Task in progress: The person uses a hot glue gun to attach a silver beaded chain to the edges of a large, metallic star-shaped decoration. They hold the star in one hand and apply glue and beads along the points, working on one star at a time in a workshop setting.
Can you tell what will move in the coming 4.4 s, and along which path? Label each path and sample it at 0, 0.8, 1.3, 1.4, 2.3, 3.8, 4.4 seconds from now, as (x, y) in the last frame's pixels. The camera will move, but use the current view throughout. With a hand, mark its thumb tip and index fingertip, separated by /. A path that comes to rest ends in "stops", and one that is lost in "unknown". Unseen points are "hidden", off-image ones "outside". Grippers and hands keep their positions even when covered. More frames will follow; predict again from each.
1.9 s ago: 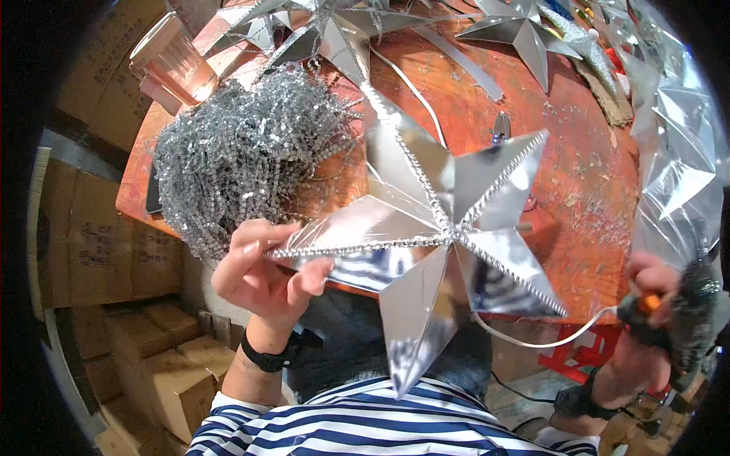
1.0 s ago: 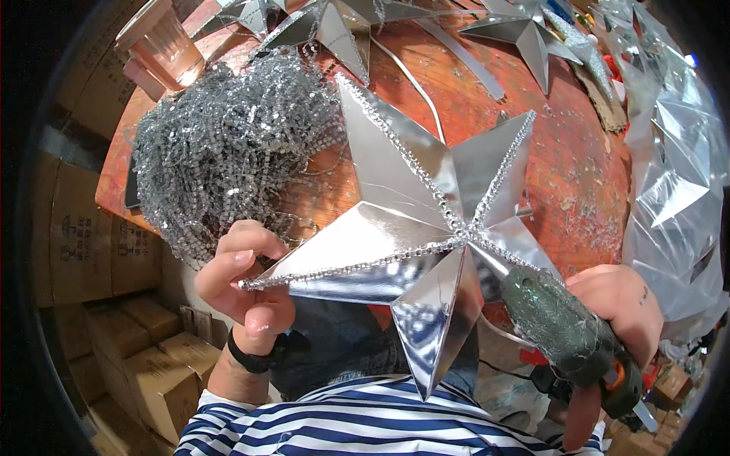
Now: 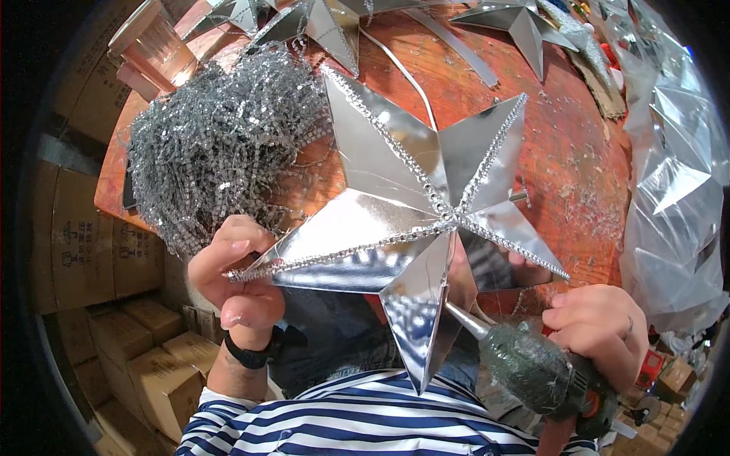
silver star with beaded ridges: (445, 223) (441, 217) (436, 205) (437, 203) (436, 194) (454, 231) (454, 231)
dark green hot glue gun: (545, 376) (530, 403) (516, 424) (513, 427) (502, 425) (580, 255) (580, 255)
left hand: (231, 347)/(238, 240) (228, 326)/(251, 230) (236, 313)/(251, 220) (237, 312)/(249, 219) (257, 306)/(260, 206) (201, 159)/(200, 143) unknown
right hand: (538, 384)/(561, 337) (530, 390)/(546, 368) (523, 407)/(535, 385) (522, 404)/(532, 390) (508, 417)/(527, 390) (618, 295)/(623, 278) (631, 323)/(635, 299)

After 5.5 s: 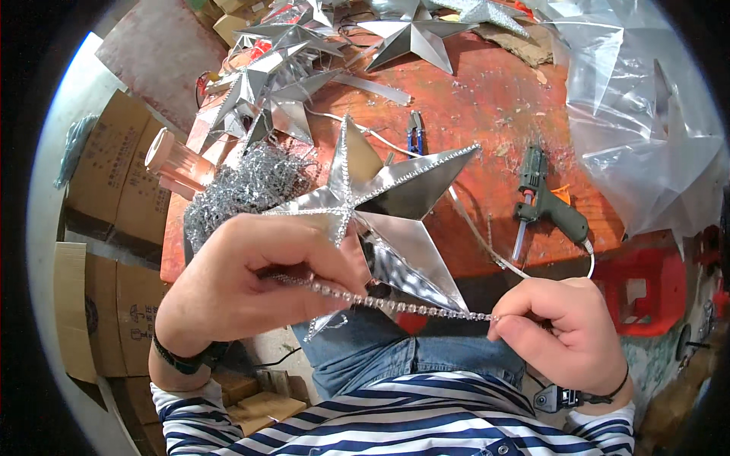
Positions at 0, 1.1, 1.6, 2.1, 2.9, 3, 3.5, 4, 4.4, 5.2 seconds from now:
silver beaded chain strand: (394, 304) (423, 255) (429, 264) (425, 268) (417, 271) stops
left hand: (339, 308)/(347, 290) (331, 216)/(320, 221) (352, 215)/(335, 210) (352, 204)/(346, 191) (351, 210)/(346, 188) (353, 210)/(349, 188) (354, 210)/(349, 187) (355, 210)/(350, 187) (357, 209)/(350, 188) (356, 210)/(357, 190)
right hand: (501, 328)/(502, 326) (516, 306)/(517, 312) (510, 335)/(517, 333) (506, 344)/(513, 343) (494, 348)/(501, 348) (492, 348)/(500, 350) (493, 346)/(500, 347) (487, 340)/(497, 343) (484, 338)/(495, 340) (486, 326)/(490, 330)

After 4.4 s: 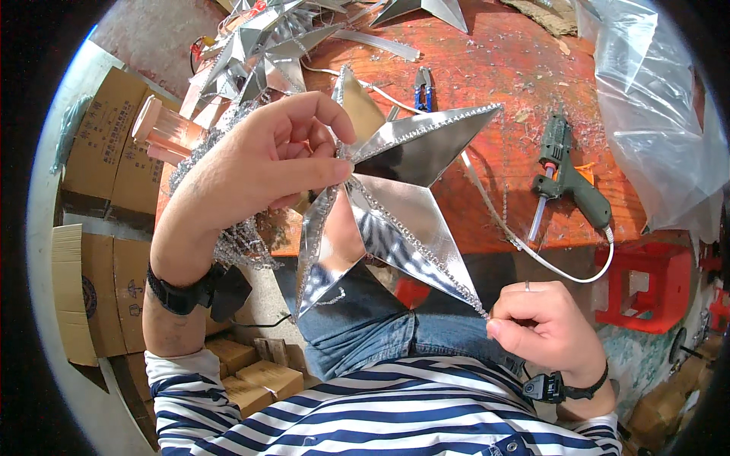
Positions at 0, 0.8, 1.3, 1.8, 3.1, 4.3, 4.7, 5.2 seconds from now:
silver star with beaded ridges: (363, 176) (365, 174) (359, 172) (359, 171) (431, 254) (453, 301) (447, 275) (443, 281)
silver beaded chain strand: (417, 245) (419, 240) (418, 231) (422, 231) hidden hidden (473, 349) (470, 358)
left hand: (351, 170)/(345, 146) (351, 172)/(353, 149) (281, 96)/(315, 116) (301, 236)/(353, 274) (364, 337)/(385, 311) (358, 372)/(389, 334) (357, 358)/(388, 319) (358, 368)/(390, 327)
right hand: (492, 328)/(503, 330) (495, 314)/(498, 317) (480, 295)/(482, 294) (516, 327)/(527, 291) (482, 353)/(456, 344) (464, 346)/(449, 384) (451, 430)/(500, 410) (428, 429)/(483, 399)

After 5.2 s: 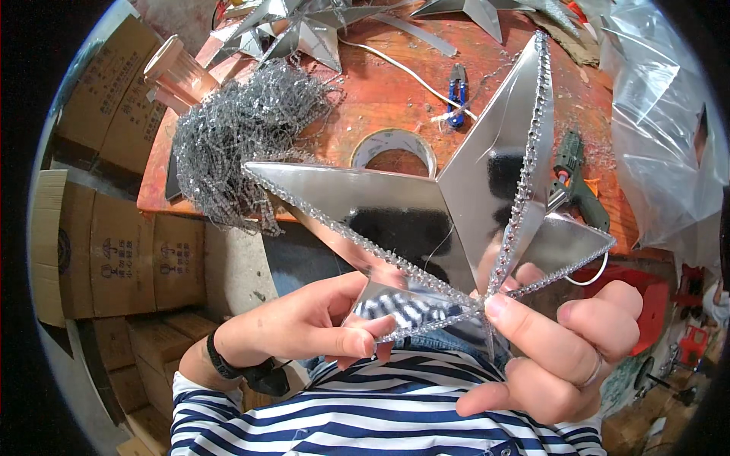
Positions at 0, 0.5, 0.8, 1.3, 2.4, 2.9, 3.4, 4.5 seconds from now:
silver star with beaded ridges: (470, 260) (478, 250) (478, 220) (482, 215) (492, 221) (491, 225) (487, 228) outside
left hand: (380, 344)/(401, 307) (387, 344)/(410, 297) (393, 319)/(409, 265) (392, 309)/(417, 262) (412, 329)/(414, 239) (416, 333)/(415, 289) (411, 329)/(400, 294) outside
right hand: (458, 409)/(522, 369) (456, 402)/(520, 363) (456, 360)/(505, 339) (459, 360)/(505, 330) (524, 276)/(558, 278) (528, 287)/(553, 287) (538, 277)/(560, 274) (671, 280)/(663, 280)

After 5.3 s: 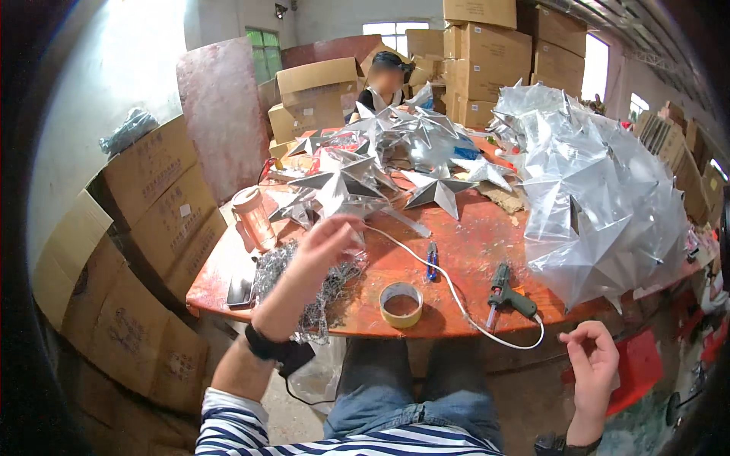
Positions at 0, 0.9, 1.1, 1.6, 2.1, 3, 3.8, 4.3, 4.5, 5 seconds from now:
dark green hot glue gun: (505, 293) (505, 293) (505, 293) (505, 293) (505, 293) (505, 293) (486, 285) (472, 281) (470, 280) (478, 303)
plain silver star: (437, 186) (437, 186) (437, 186) (438, 185) (458, 171) (389, 302) (418, 275) stops
left hand: (346, 228)/(358, 224) (372, 286)/(369, 283) (370, 290)/(367, 283) (366, 293)/(371, 282) (354, 289)/(350, 276) (346, 344)/(349, 341) (380, 297)/(398, 306) (371, 296)/(395, 307) stops
right hand: (569, 344)/(574, 338) (461, 213)/(462, 216) (439, 195)/(448, 211) (442, 221)/(461, 212) (466, 202)/(473, 209) (508, 314)/(518, 284) (481, 314)/(484, 280) (466, 304)/(476, 279) (468, 282)/(480, 281) (483, 324)/(488, 296)

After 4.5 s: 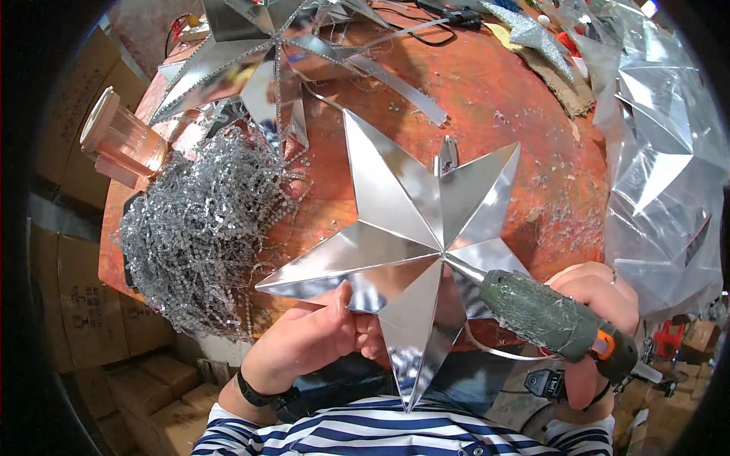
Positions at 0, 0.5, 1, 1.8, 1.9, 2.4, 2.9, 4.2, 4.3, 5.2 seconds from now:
dark green hot glue gun: (550, 319) (542, 361) (532, 394) (500, 439) (498, 438) (603, 296) (560, 281) stops
plain silver star: (437, 254) (438, 254) (444, 252) (441, 240) (433, 238) (427, 274) (430, 265) stops
silver beaded chain strand: hidden hidden hidden hidden hidden hidden hidden (515, 401) (519, 394) (494, 317)
left hand: (327, 290)/(380, 304) (327, 288)/(384, 300) (326, 281)/(384, 298) (326, 277)/(384, 288) (318, 276)/(369, 269) (323, 434)/(336, 370) (258, 288)/(250, 269) (455, 407)/(459, 389) (458, 402)/(459, 385) (419, 273)/(389, 263)
right hand: (553, 357)/(557, 305) (535, 416)/(557, 335) (520, 443)/(541, 357) (504, 440)/(525, 405) (506, 444)/(521, 406) (588, 317)/(606, 289) (588, 300)/(597, 276) (556, 407)/(539, 408) (562, 401)/(543, 403) (540, 353)/(538, 352)

